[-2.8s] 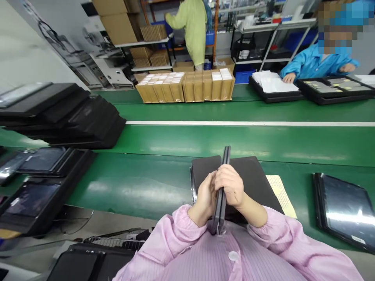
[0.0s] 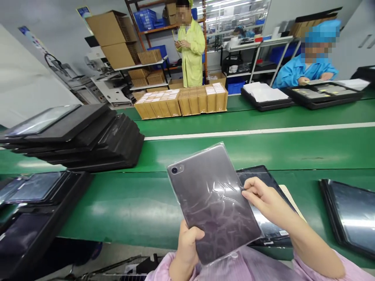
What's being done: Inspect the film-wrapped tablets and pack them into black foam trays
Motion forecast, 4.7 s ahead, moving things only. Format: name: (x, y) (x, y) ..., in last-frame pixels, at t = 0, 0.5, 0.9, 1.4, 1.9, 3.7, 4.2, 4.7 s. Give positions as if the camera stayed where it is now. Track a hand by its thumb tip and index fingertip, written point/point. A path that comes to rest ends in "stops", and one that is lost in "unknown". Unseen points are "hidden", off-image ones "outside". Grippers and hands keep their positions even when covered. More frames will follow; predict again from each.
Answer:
film-wrapped grey tablet: (214, 203) (207, 195) (203, 192) (221, 190) (239, 185) (220, 211) stops
stack of tablets and black foam pads: hidden hidden hidden hidden hidden hidden (273, 192) (275, 183)
left hand: (201, 234)/(203, 220) (205, 230)/(206, 219) (203, 224)/(205, 213) (209, 227)/(205, 222) (242, 236)/(239, 207) unknown

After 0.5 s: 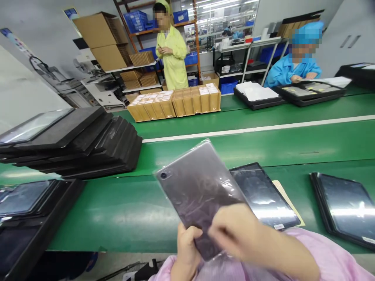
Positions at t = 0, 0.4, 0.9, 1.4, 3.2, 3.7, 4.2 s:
film-wrapped grey tablet: (202, 195) (198, 192) (216, 189) (233, 183) (216, 210) stops
stack of tablets and black foam pads: hidden hidden hidden hidden hidden (266, 189) (269, 180)
left hand: (200, 230)/(201, 219) (199, 224)/(200, 213) (204, 227)/(201, 222) (237, 234)/(233, 205) unknown

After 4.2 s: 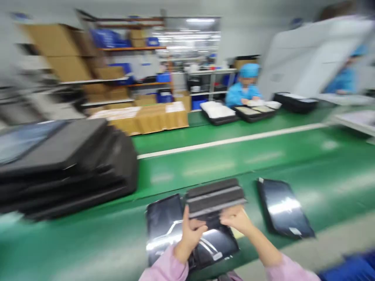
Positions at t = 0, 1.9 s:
film-wrapped grey tablet: (165, 229) (173, 224)
stack of tablets and black foam pads: (216, 200) (324, 181)
left hand: (224, 213)/(219, 203) (159, 214)/(150, 218)
right hand: (214, 212)/(218, 198) (237, 221)/(230, 211)

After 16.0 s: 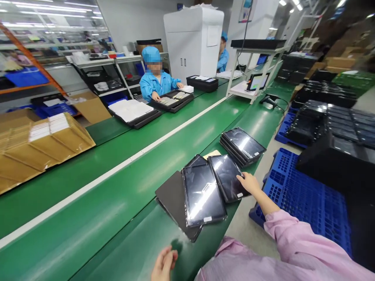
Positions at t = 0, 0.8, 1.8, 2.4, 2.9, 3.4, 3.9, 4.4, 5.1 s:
film-wrapped grey tablet: (202, 192) (203, 192) (188, 201) (188, 202) (186, 199) (188, 199) (182, 194) stops
film-wrapped grey tablet: (227, 177) (230, 168) (212, 172) (204, 169) (204, 169) (204, 169) (204, 169) (210, 166) (209, 168)
left hand: (177, 237)/(177, 235) (194, 198)/(187, 203) (181, 215)/(170, 215) (180, 215)/(167, 217) (181, 218)/(182, 225) (172, 204)/(161, 202) (173, 203)/(159, 202) (209, 190)/(207, 183) (199, 187)/(192, 173)
right hand: (234, 175)/(234, 174) (230, 168)/(231, 174) (214, 169)/(213, 162) (179, 174)/(178, 176) (207, 190)/(203, 197) (192, 192)/(195, 192) (214, 208)/(207, 206) (200, 155)/(200, 157) (228, 170)/(224, 175)

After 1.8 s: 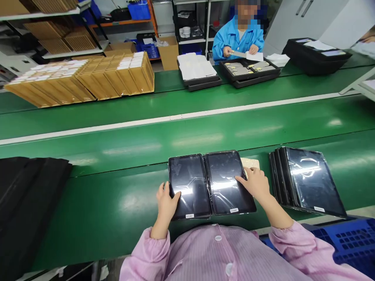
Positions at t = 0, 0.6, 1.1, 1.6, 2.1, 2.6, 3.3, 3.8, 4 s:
film-wrapped grey tablet: (189, 186) (189, 187) (189, 183) (191, 184) (188, 177) stops
film-wrapped grey tablet: (230, 183) (222, 176) (222, 176) (222, 176) (222, 176) (232, 175) (230, 174) (230, 177) (229, 178)
left hand: (177, 191)/(170, 182) (176, 191)/(168, 181) (176, 193)/(174, 198) (176, 177)/(171, 167) (177, 177)/(168, 167) (215, 193)/(218, 185) (207, 182)/(209, 166) (204, 178)/(207, 159) (207, 186)/(217, 183)
right hand: (236, 176)/(241, 169) (199, 156)/(196, 157) (210, 197)/(202, 199) (198, 181)/(201, 184) (206, 215)/(202, 206) (231, 152)/(230, 154) (252, 193)/(242, 193) (238, 150)/(238, 156) (249, 155)/(250, 165)

